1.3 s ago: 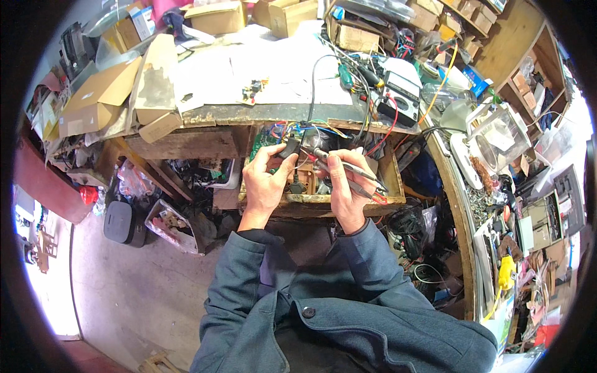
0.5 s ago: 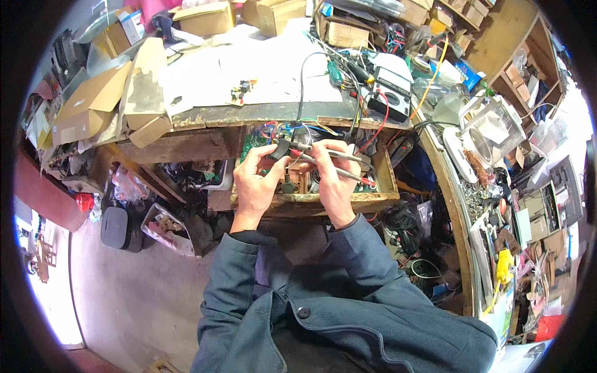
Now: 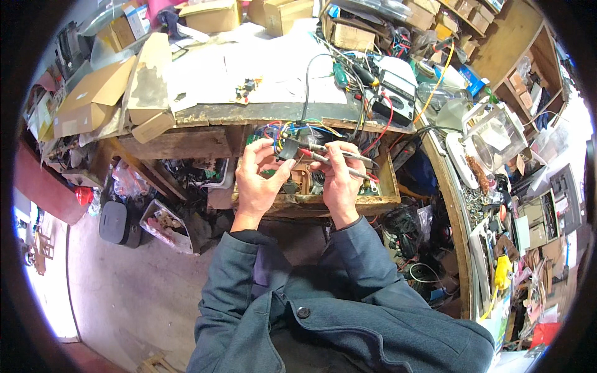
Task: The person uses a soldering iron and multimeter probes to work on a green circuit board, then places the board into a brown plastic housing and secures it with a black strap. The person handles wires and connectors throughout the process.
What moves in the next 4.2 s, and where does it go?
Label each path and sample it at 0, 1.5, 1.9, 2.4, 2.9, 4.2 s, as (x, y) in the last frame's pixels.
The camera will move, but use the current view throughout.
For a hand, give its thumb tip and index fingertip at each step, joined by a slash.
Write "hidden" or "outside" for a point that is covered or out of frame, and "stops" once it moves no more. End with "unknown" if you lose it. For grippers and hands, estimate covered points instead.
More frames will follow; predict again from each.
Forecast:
green circuit board with wires: (265, 147) (279, 155) (264, 147) (266, 151) stops
small black box capacitor: (289, 148) (270, 139) (277, 143) (281, 144) (287, 147) (289, 141)
left hand: (290, 162)/(270, 140) (266, 148)/(264, 138) (276, 155)/(272, 140) (278, 158)/(274, 143) (283, 162)/(277, 145) (268, 152)/(257, 136)
right hand: (334, 147)/(331, 144) (328, 159)/(328, 153) (322, 158)/(322, 154) (320, 155)/(320, 152) (320, 157)/(319, 154) (330, 149)/(328, 147)

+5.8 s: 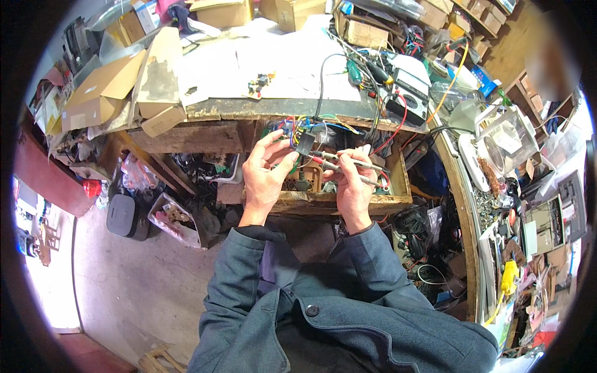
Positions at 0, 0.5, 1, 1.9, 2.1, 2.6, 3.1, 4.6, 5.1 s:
left hand: (294, 156)/(281, 131) (299, 159)/(286, 132) (297, 159)/(291, 137) (292, 155)/(289, 140) (294, 155)/(290, 140) (295, 157)/(291, 141) (298, 160)/(291, 145) (295, 158)/(289, 144) (292, 158)/(286, 144)
right hand: (345, 157)/(342, 152) (344, 158)/(341, 153) (339, 161)/(338, 155) (342, 157)/(342, 152) (337, 158)/(336, 154) (332, 159)/(330, 155) (339, 156)/(338, 151) (344, 155)/(341, 152) (335, 151)/(326, 146)

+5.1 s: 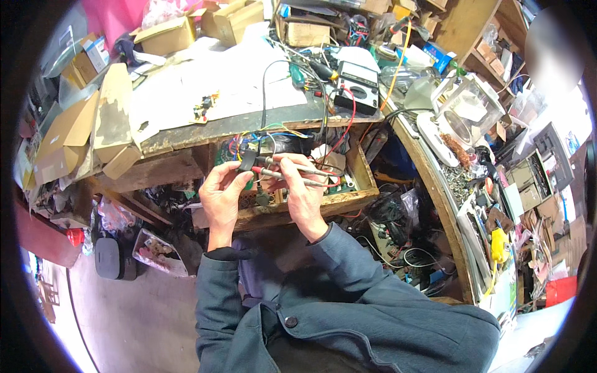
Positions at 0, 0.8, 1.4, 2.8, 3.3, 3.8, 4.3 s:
red and black multimeter probes: (294, 173) (295, 166) (296, 165) (292, 164) (321, 151) (321, 169) hidden
green circuit board with wires: (229, 157) (229, 157) (239, 178) (223, 160) (240, 172) (236, 184) (237, 187)
small black box capacitor: (248, 159) (255, 159) (255, 159) (252, 157) (228, 150) (214, 154) (211, 154)
left hand: (247, 175)/(238, 163) (253, 174)/(234, 152) (219, 166)/(220, 157) (250, 174)/(245, 160) (222, 164)/(221, 156) (204, 162)/(215, 162) (202, 164)/(212, 163)
right hand: (285, 160)/(276, 157) (298, 156)/(290, 155) (300, 155)/(291, 154) (291, 152)/(285, 152) (305, 141)/(303, 151) (322, 181)/(325, 169) (286, 175)/(293, 167)

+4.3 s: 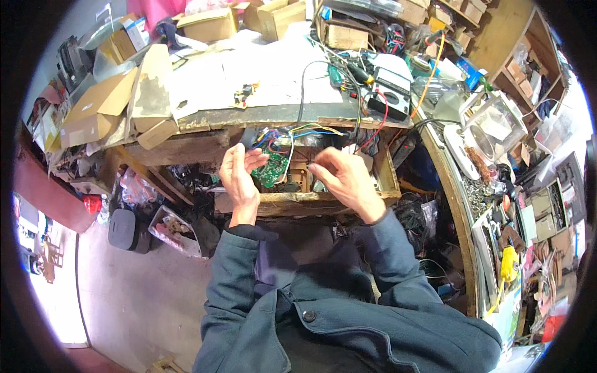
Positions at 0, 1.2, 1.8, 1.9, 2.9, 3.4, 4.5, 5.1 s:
green circuit board with wires: (271, 169) (267, 156) (322, 114) (333, 107) (429, 88) (301, 163) (309, 176) (312, 183)
small black box capacitor: (248, 138) (301, 182) hidden hidden (424, 147) hidden hidden (343, 207)
brown plastic housing: (294, 179) (294, 179) (294, 179) (294, 179) (228, 143) (256, 152) (253, 161) (259, 163)
left hand: (238, 146)/(247, 146) (254, 150)/(255, 138) (261, 152)/(248, 135) (263, 158)/(250, 143) (223, 142)/(222, 127) (234, 139)/(227, 128) (229, 150)/(248, 139) (237, 159)/(248, 135)
right hand: (317, 166)/(324, 160) (341, 114)/(342, 119) (339, 124)/(342, 111) (348, 120)/(350, 108) (439, 109)/(436, 96) (315, 171)/(310, 146) (337, 172)/(321, 162) (335, 175)/(331, 165)

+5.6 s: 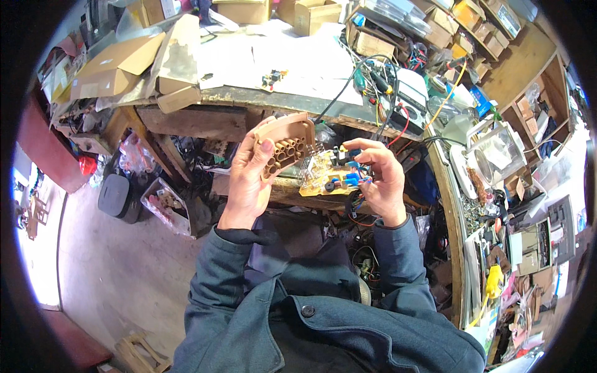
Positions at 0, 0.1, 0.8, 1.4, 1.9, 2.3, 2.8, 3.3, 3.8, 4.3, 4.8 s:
green circuit board with wires: (328, 173) (331, 175) (323, 182) (321, 175) (317, 153) (316, 152) (314, 152) (311, 152) (310, 154) stops
small black box capacitor: (354, 200) (356, 201) (367, 203) (368, 166) (368, 141) (369, 143) (369, 143) (367, 145) (367, 147) stops
brown plastic housing: (285, 145) (285, 145) (302, 156) (300, 172) (310, 179) stops
left hand: (266, 139)/(273, 119) (267, 139)/(275, 120) (277, 149)/(292, 130) (287, 148)/(310, 147) (277, 141)/(311, 149) (273, 137)/(310, 147) stops
right hand: (349, 171)/(357, 158) (351, 171)/(358, 157) (351, 172)/(344, 152) (327, 161)/(319, 147) (319, 144)/(318, 143) (319, 142)/(318, 142) (320, 142)/(318, 143) stops

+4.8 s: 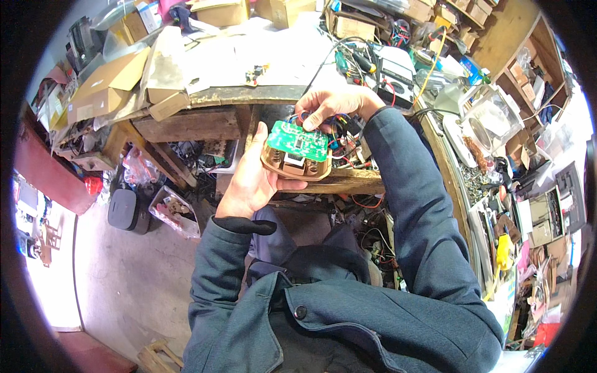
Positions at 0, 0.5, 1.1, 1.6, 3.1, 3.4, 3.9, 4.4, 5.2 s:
green circuit board with wires: (298, 142) (298, 145) (297, 148) (287, 144) (291, 131) (291, 135) (295, 143) (295, 147) (298, 139)
small black box capacitor: (352, 128) (351, 129) (348, 131) hidden (325, 89) stops
brown plastic housing: (296, 161) (296, 162) (297, 162) (288, 157) (291, 148) (291, 151) (291, 146) (291, 150) (295, 144)
left hand: (258, 123)/(297, 136) (258, 124)/(297, 137) (265, 128)/(295, 137) (269, 141)/(284, 135) (271, 126)/(293, 125) (275, 133)/(293, 126) (287, 153)/(289, 126) (285, 158)/(288, 131) (292, 146)/(290, 121)
right hand: (304, 131)/(304, 130) (303, 134)/(305, 134) (301, 138)/(302, 137) (299, 90)/(298, 89) (321, 144)/(320, 136) (321, 149)/(321, 142) (317, 160)/(316, 130) (313, 167)/(314, 127) (318, 145)/(319, 128)

